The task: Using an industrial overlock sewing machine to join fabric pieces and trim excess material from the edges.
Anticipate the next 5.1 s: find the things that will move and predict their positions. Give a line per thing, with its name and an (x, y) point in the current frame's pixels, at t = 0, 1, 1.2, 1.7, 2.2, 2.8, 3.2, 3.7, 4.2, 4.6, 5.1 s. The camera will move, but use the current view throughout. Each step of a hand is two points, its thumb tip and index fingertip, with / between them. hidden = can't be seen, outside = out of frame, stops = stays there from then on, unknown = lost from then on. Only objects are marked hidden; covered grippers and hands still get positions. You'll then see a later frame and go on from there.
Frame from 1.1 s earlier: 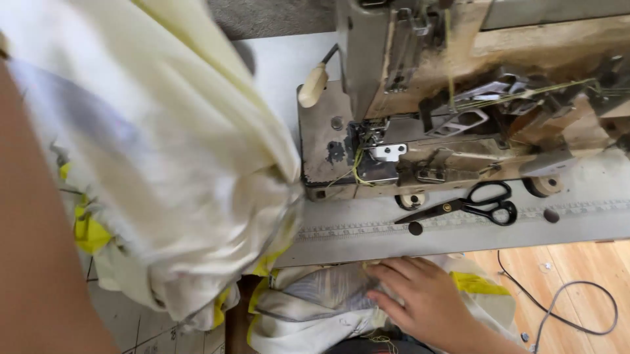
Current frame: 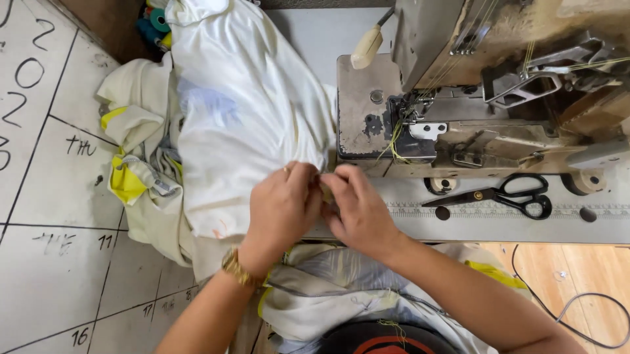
white shirt with yellow collar and cuffs: (251, 123) (311, 139) (301, 138) (310, 140) (308, 140) (308, 138) (308, 140) (306, 143) (312, 141) (308, 145) (310, 154)
left hand: (313, 181)/(309, 179) (256, 49)/(240, 22) (359, 218)/(356, 213) (398, 244)/(400, 233) (393, 233)/(396, 226) (392, 226)/(396, 225) (391, 232)/(397, 228) (358, 233)/(364, 234) (387, 243)/(383, 227) (330, 272)/(326, 268) (383, 304)/(369, 279)
right hand: (324, 199)/(321, 178) (388, 245)/(393, 245) (388, 251)/(390, 251) (419, 253)/(404, 240) (405, 234)/(409, 223) (402, 232)/(406, 223) (408, 226)/(407, 232) (415, 212)/(398, 220) (397, 223)/(399, 218) (419, 221)/(406, 212) (402, 234)/(392, 218)

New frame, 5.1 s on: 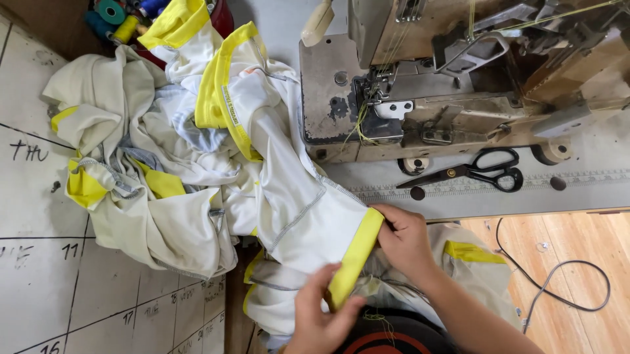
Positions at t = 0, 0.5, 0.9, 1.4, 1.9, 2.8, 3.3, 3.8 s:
white shirt with yellow collar and cuffs: (274, 148) (269, 146) (258, 110) (264, 99) (270, 94) (271, 75) (270, 66) (269, 82)
left hand: (358, 295)/(343, 271) (274, 272)/(278, 262) (302, 161)/(303, 156) (301, 101)/(300, 90) (344, 88)/(347, 83) (358, 47)/(352, 45) (366, 108)/(341, 115) (385, 126)/(353, 102)
right hand: (374, 222)/(364, 207) (356, 242)/(341, 232) (339, 256)/(319, 237) (350, 169)/(340, 163) (381, 155)/(369, 151) (386, 106)/(380, 108) (379, 106)/(373, 109) (388, 111)/(379, 111)

